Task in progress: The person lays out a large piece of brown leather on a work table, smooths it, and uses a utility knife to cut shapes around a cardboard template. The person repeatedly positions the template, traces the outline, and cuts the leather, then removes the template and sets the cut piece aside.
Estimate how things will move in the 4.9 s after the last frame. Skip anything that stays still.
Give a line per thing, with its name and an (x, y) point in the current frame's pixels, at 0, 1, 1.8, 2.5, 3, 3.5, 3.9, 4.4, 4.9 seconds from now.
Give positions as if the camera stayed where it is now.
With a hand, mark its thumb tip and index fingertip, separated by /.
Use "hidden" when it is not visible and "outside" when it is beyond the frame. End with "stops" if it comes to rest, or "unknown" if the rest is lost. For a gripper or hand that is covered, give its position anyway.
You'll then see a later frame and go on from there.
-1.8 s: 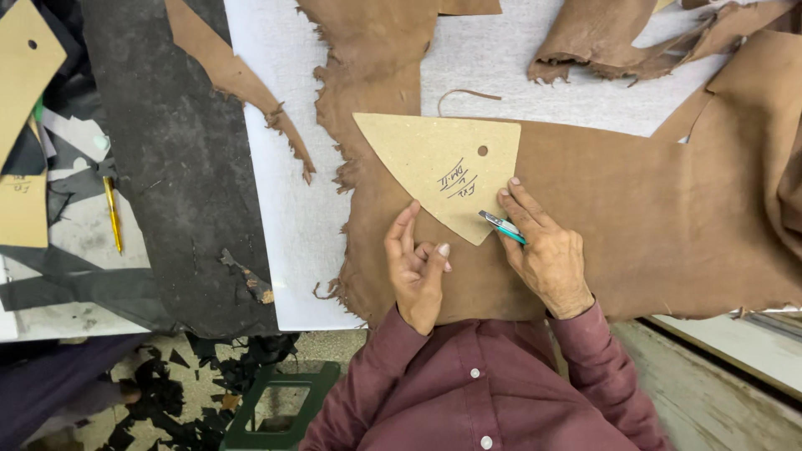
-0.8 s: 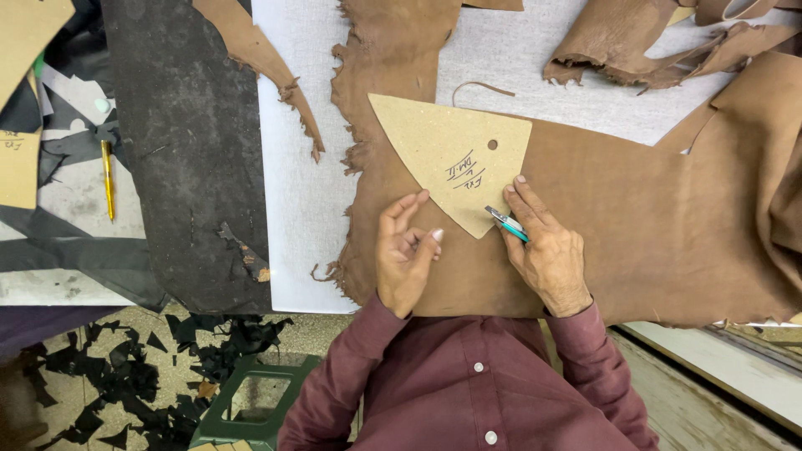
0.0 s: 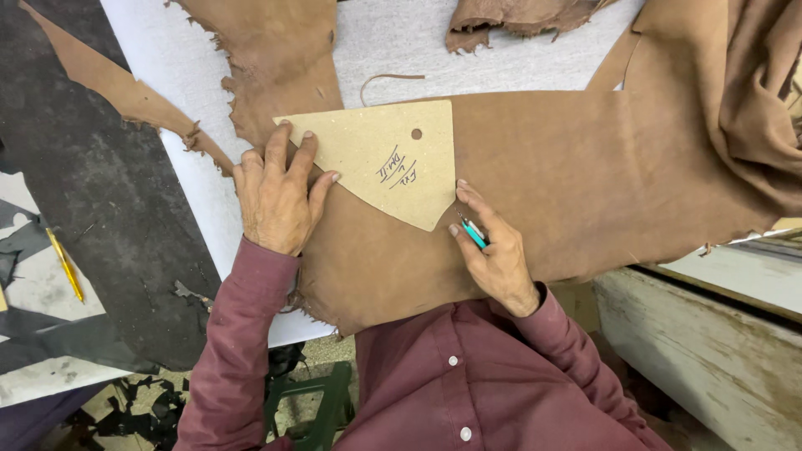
triangular cardboard template: (388, 157) (381, 147) (381, 146) (393, 151) (396, 150) (388, 155) (386, 153) (422, 200) (386, 151)
teal utility knife: (474, 233) (508, 239) (488, 146) (520, 138) (383, 61) (457, 181) (453, 197) (465, 196) (457, 198)
left hand: (330, 175)/(310, 138) (404, 215)/(388, 167) (402, 215)/(388, 159) (405, 191)/(373, 147) (426, 189)/(376, 143) (293, 154)/(281, 127) (290, 140)/(261, 105) (402, 146)/(418, 121) (280, 121)/(279, 105)
right hand: (456, 228)/(462, 190) (491, 232)/(497, 204) (465, 177)/(494, 107) (507, 139)/(510, 122) (405, 58)/(414, 46) (441, 191)/(443, 153) (443, 205)/(447, 165) stops

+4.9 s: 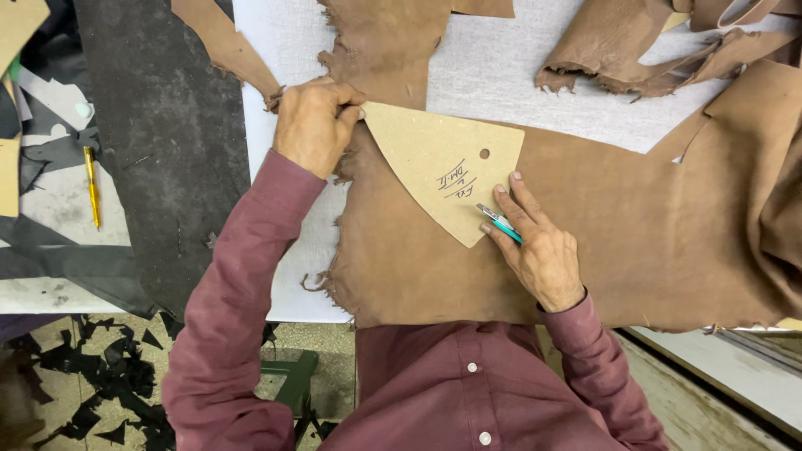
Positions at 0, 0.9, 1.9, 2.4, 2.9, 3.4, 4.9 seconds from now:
triangular cardboard template: (449, 163) (444, 166) (466, 211) (450, 170) (442, 151) (449, 151) (467, 183)
teal utility knife: (500, 224) (490, 127) (529, 135) (545, 138) (531, 136) (510, 200) (475, 303)
left hand: (359, 109)/(362, 93) (452, 197)/(400, 137) (452, 203)/(392, 144) (449, 203)/(392, 138) (474, 215)/(489, 153) (474, 214)/(488, 155) (440, 167)/(476, 156)
right hand: (487, 229)/(500, 190) (489, 141)/(491, 112) (396, 131)/(384, 104) (573, 166)/(551, 138) (532, 154)/(540, 136) (507, 229)/(513, 203) (465, 294)/(480, 282)

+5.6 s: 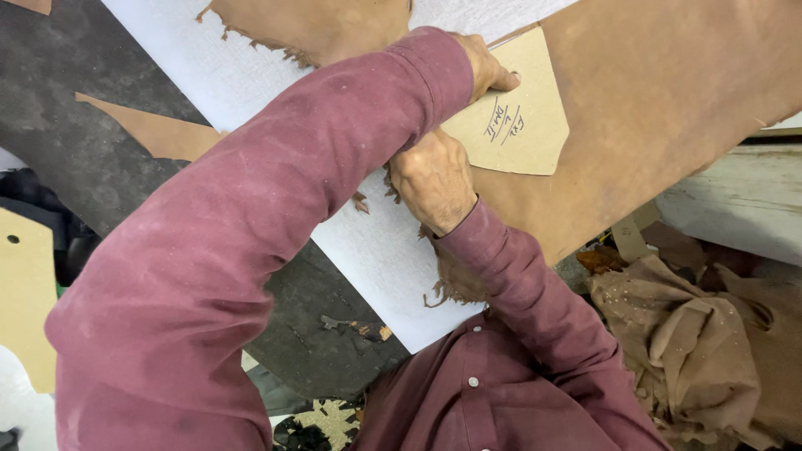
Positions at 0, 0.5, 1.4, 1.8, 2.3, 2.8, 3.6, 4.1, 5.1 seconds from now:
triangular cardboard template: (508, 113) (506, 115) (493, 111) (500, 129) (675, 11) (650, 20) (627, 8) stops
teal utility knife: (504, 183) (445, 162) (584, 178) (594, 163) (646, 172) (645, 165) (528, 83) (387, 80) (459, 30)
large brown leather hide: (639, 94) (639, 94) (639, 94) (639, 94) (595, 188) (599, 177) (725, 76) (724, 46) (718, 25)
triangular brown leather piece: hidden hidden hidden (486, 109) (486, 109) (486, 109) (461, 126) (475, 126) (475, 126)
left hand: (512, 89)/(501, 82) (489, 99)/(503, 90) (411, 119)/(451, 57) (439, 178)/(442, 120) (338, 75)/(266, 24) (301, 78)/(284, 80) (308, 86)/(297, 88) (326, 69)/(314, 61) (328, 74)/(317, 65)
right hand: (395, 156)/(395, 146) (475, 191)/(458, 154) (580, 188)/(574, 159) (544, 168)/(570, 108) (660, 101)/(663, 105) (629, 106)/(629, 110) (500, 97)/(516, 72) (418, 83)/(391, 74) (399, 95)/(366, 88)

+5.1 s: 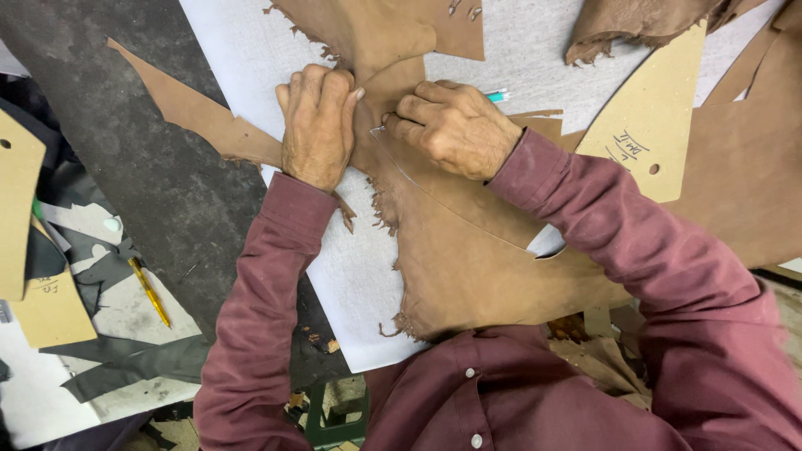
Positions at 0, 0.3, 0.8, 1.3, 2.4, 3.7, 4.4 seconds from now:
triangular cardboard template: (649, 125) (649, 125) (630, 135) (649, 149) (457, 224) (435, 315) (398, 234)
teal utility knife: (491, 96) (478, 124) (633, 207) (726, 202) (467, 349) (617, 289) (498, 269)
large brown leather hide: (714, 188) (724, 193) (770, 225) (699, 333) stops
triangular brown leather piece: (470, 194) (470, 194) (470, 194) (409, 216) (356, 224) (347, 313) (384, 172)
left hand: (358, 93)/(350, 83) (355, 87)/(345, 83) (441, 154)/(424, 109) (389, 206)/(376, 192) (302, 225)/(295, 217) (392, 255)/(395, 238) (300, 231)/(293, 218)
right hand: (418, 135)/(389, 119) (485, 138)/(488, 116) (587, 201)/(667, 168) (677, 178)/(690, 172) (441, 331)/(438, 310) (548, 276)/(570, 222) (463, 258)/(469, 249)

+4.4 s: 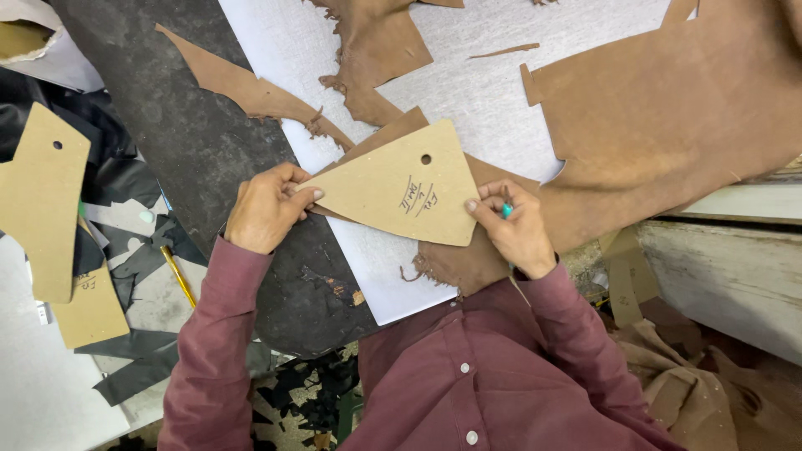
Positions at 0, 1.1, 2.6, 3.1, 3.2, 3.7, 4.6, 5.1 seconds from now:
triangular cardboard template: (407, 188) (401, 175) (241, 160) stops
teal utility knife: (505, 209) (475, 192) (778, 65) outside outside outside (690, 207) (669, 235)
large brown leather hide: (639, 138) (639, 138) (668, 136) (652, 128) (647, 124) (624, 126) (643, 118) (641, 119)
triangular brown leather piece: (388, 135) (398, 182) (193, 138) stops
left hand: (318, 192)/(311, 185) (362, 196)/(327, 166) (394, 186)/(381, 193) (415, 99)/(390, 89) (413, 82)/(390, 75) (526, 201)/(464, 142) (526, 181)/(476, 113) (546, 248)/(492, 199)
right hand: (471, 203)/(475, 197) (452, 181)/(473, 180) (755, 61)/(791, 25) (780, 28)/outside (788, 22)/outside (796, 20)/outside (661, 185)/(679, 160) (637, 219)/(648, 198)

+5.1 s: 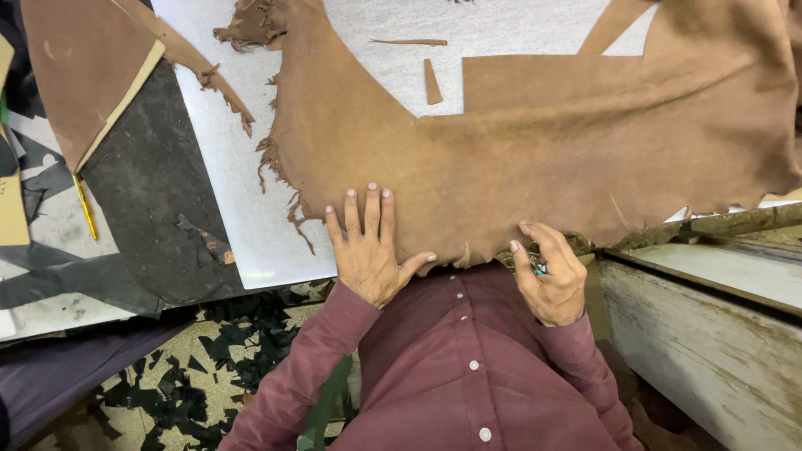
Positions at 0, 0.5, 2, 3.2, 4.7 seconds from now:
teal utility knife: (539, 267) (537, 263) outside (699, 171) (492, 232)
curved cardboard template: hidden hidden outside (407, 188) (361, 169)
curved dark brown leather piece: hidden hidden outside (564, 142) (576, 110)
left hand: (434, 255)/(387, 193) (435, 249)/(382, 191) outside (375, 228)/(383, 210) (314, 175)/(305, 161)
right hand: (516, 245)/(527, 225) (509, 245)/(516, 225) outside (670, 139)/(668, 139) (465, 225)/(470, 192)

